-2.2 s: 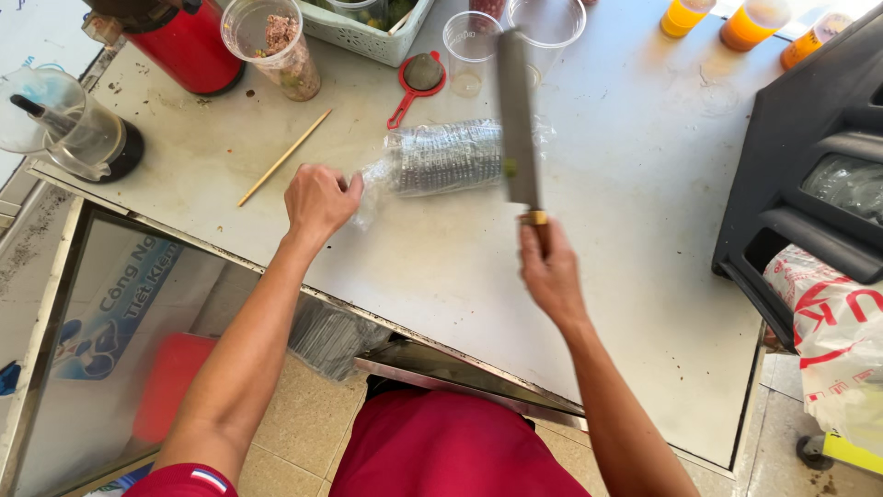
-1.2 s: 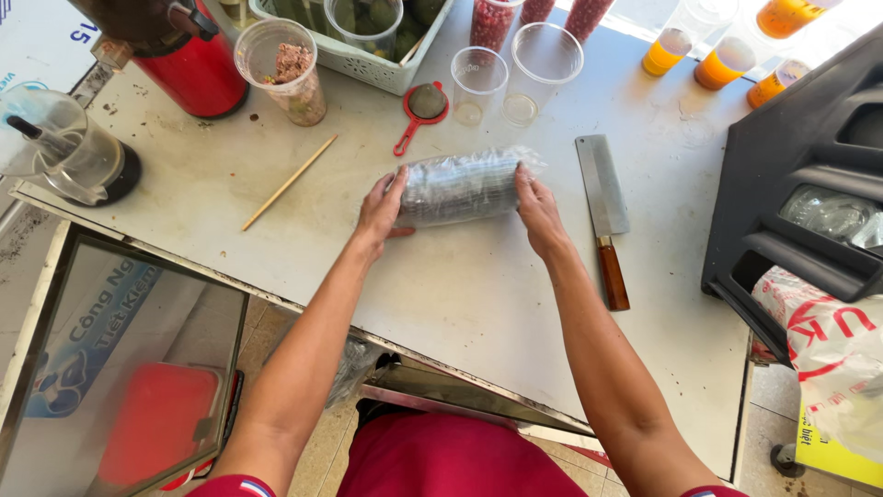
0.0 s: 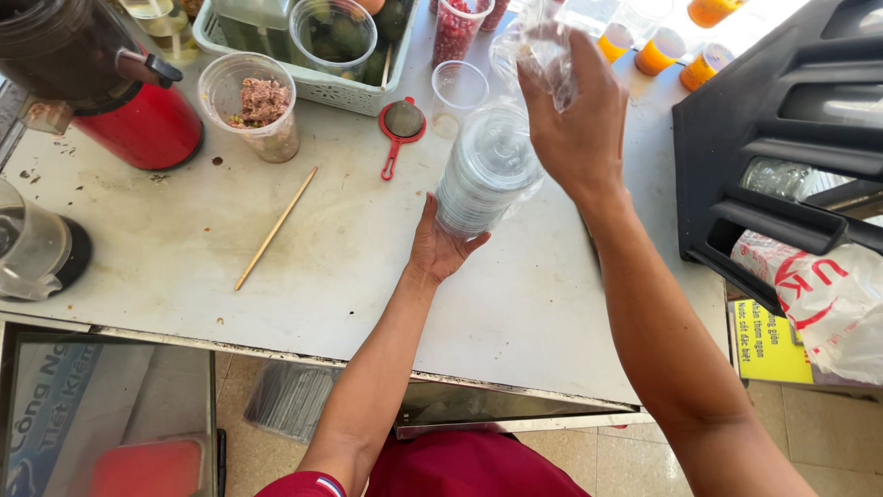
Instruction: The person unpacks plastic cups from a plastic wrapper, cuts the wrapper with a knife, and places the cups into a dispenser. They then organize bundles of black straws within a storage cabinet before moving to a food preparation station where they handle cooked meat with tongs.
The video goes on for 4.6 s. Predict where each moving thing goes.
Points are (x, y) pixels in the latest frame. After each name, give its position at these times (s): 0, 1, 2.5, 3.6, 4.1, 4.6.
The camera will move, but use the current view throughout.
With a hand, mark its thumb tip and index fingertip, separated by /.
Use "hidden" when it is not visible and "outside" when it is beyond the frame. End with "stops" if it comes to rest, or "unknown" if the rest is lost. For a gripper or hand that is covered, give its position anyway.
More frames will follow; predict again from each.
stack of clear plastic lids: (487, 173) (435, 178) outside outside outside outside
clear plastic wrapper sleeve: (535, 76) (531, 171) stops
left hand: (426, 192)/(465, 188) (379, 198)/(416, 191) outside outside (882, 275)/outside outside
right hand: (525, 69)/(541, 44) (597, 147)/(626, 127) outside outside outside outside

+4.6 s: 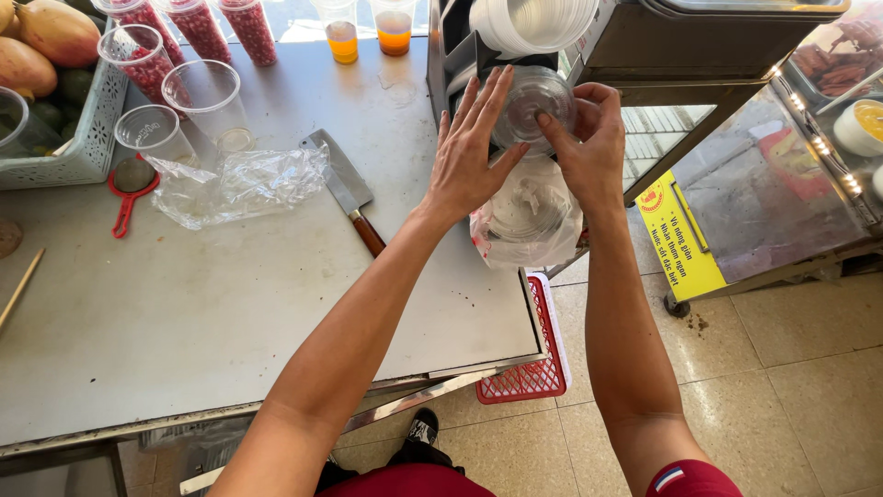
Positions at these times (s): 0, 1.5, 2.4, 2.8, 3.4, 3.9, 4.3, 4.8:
stack of clear plastic lids: (531, 109) (502, 109) hidden hidden hidden hidden hidden hidden
metal-framed glass cabinet door with handle: (400, 399) (400, 399) (435, 386) (435, 360) (435, 321) stops
large clear plastic bag: outside outside outside outside outside (215, 480) (226, 482) (234, 486)
left hand: (528, 149)/(504, 69) (465, 181)/(455, 162) (98, 423)/(126, 401) outside outside outside (218, 475)/(210, 465) (199, 484)/(175, 471)
right hand: (540, 119)/(572, 90) (528, 198)/(540, 168) (248, 472)/(261, 471) (247, 421)/(246, 417) (201, 480)/(212, 458) (248, 472)/(258, 446) (254, 472)/(257, 460) (235, 466)/(246, 444)

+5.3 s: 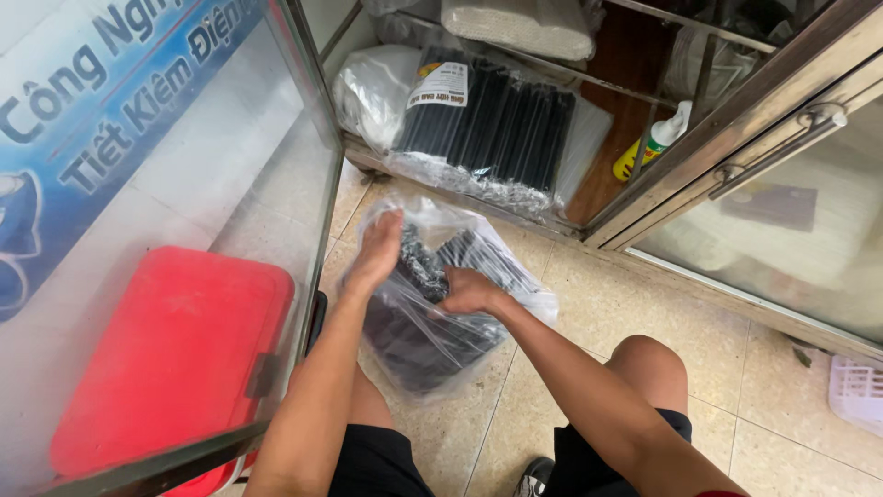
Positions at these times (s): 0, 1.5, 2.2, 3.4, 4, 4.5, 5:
large clear plastic bag: (439, 304) (422, 304) (422, 316) (461, 321) outside stops
pack of black straws: (448, 283) (515, 117) (535, 97) stops
labelled pack of black straws: hidden (429, 280) (433, 286) (526, 166) (457, 181) (452, 223) (460, 263)
left hand: (397, 218)/(399, 212) (370, 236)/(357, 247) (384, 223)/(397, 235) (407, 255)/(407, 256) (389, 186)/(324, 121) (403, 223)/(367, 166) (432, 270)/(356, 181)
right hand: (434, 315)/(447, 273) (554, 149)/(550, 161) (454, 311)/(444, 300) (593, 191)/(603, 171) (528, 216)/(501, 213) (486, 175)/(490, 192) (566, 127)/(533, 150)

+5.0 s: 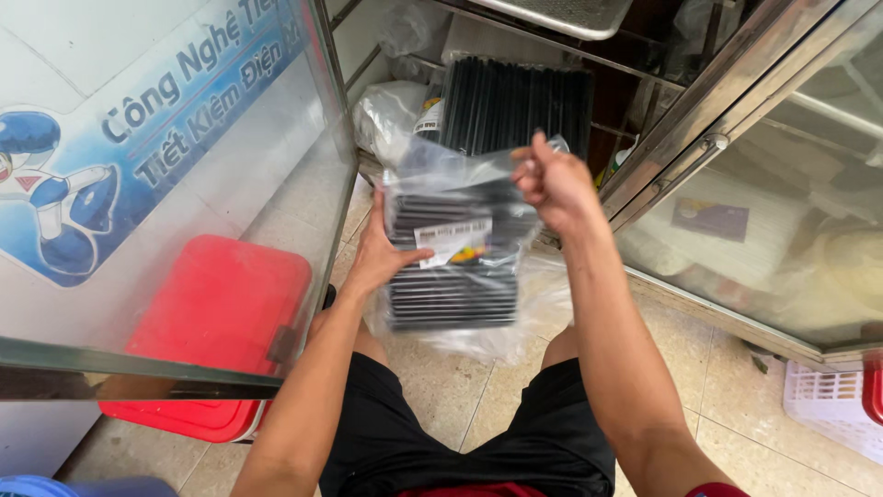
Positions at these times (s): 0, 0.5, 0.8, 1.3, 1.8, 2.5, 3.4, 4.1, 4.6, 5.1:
labelled pack of black straws: (453, 248) (456, 236) (444, 256) (421, 261) (412, 271) (420, 287) (419, 286) (408, 268) (405, 253) (408, 246)
bundle of black straws: hidden hidden hidden hidden hidden hidden (434, 236) (442, 20) outside outside
left hand: (430, 251)/(372, 179) (446, 211)/(445, 178) (432, 207)/(426, 207) (416, 218)/(397, 231) (406, 208)/(392, 231) (399, 217)/(394, 253) (392, 230)/(383, 233) (398, 217)/(404, 181) (389, 218)/(392, 180) (384, 224)/(385, 188)
right hand: (534, 141)/(511, 158) (472, 183)/(458, 188) (450, 173)/(459, 189) (438, 202)/(431, 205) (424, 237)/(428, 229) (433, 245)/(431, 239) (428, 245)/(443, 223) outside/(480, 7) outside outside

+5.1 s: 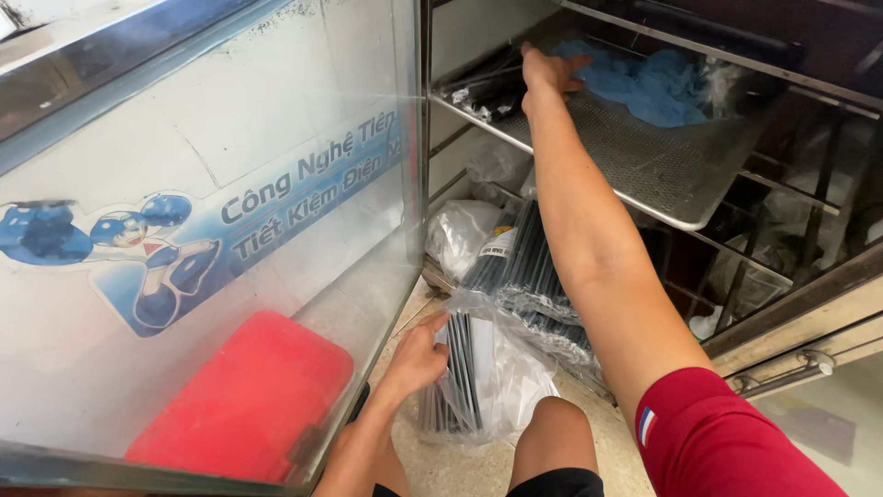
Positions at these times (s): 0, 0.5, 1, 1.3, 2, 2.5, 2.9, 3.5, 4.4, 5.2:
labelled pack of black straws: (455, 373) (454, 368) (449, 371) (436, 376) (437, 371) (440, 368) (443, 372) (440, 368) (445, 383) (428, 378)
bundle of black straws: hidden hidden hidden (446, 339) (445, 324) (570, 153) (523, 94) (525, 97) (531, 106) (531, 106)
left hand: (437, 349)/(446, 312) (443, 341)/(439, 302) (435, 349)/(434, 297) (425, 358)/(422, 306) (421, 337)/(410, 290) (423, 339)/(414, 291) (426, 348)/(416, 298) (424, 341)/(411, 294) (430, 355)/(421, 305) (424, 341)/(417, 286)
right hand: (525, 45)/(595, 61) (509, 67)/(560, 42) (450, 380)/(446, 374) (429, 362)/(459, 324) (441, 336)/(459, 290) (566, 137)/(559, 136) (552, 64)/(621, 73) (509, 174)/(504, 174) (430, 354)/(455, 332) (442, 341)/(438, 330)

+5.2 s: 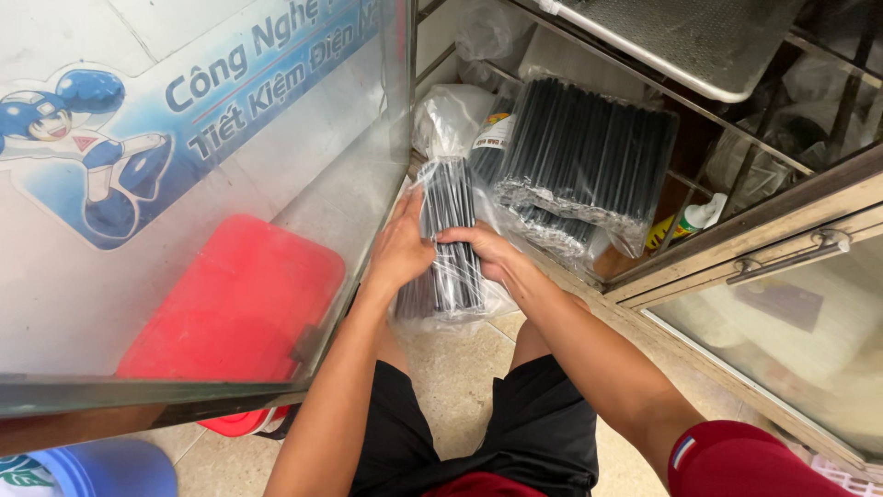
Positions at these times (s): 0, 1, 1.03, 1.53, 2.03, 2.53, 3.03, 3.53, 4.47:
labelled pack of black straws: (430, 276) (436, 261) (437, 263) (436, 260) (434, 260) (431, 267) (453, 258) (461, 251) (432, 284)
bundle of black straws: (453, 232) outside outside outside hidden hidden hidden hidden outside
bundle of black straws: hidden hidden hidden hidden hidden hidden (451, 224) (474, 197) (729, 22)
left hand: (424, 239)/(414, 181) (419, 240)/(441, 213) (419, 241)/(442, 214) (415, 237)/(425, 201) (419, 238)/(412, 186) (475, 301)/(497, 232) (442, 240)/(433, 176) (440, 206)/(406, 146) (428, 233)/(419, 166)
right hand: (441, 238)/(435, 228) outside outside outside outside (435, 261)/(444, 260) (424, 224)/(436, 225) (455, 203)/(459, 165) outside

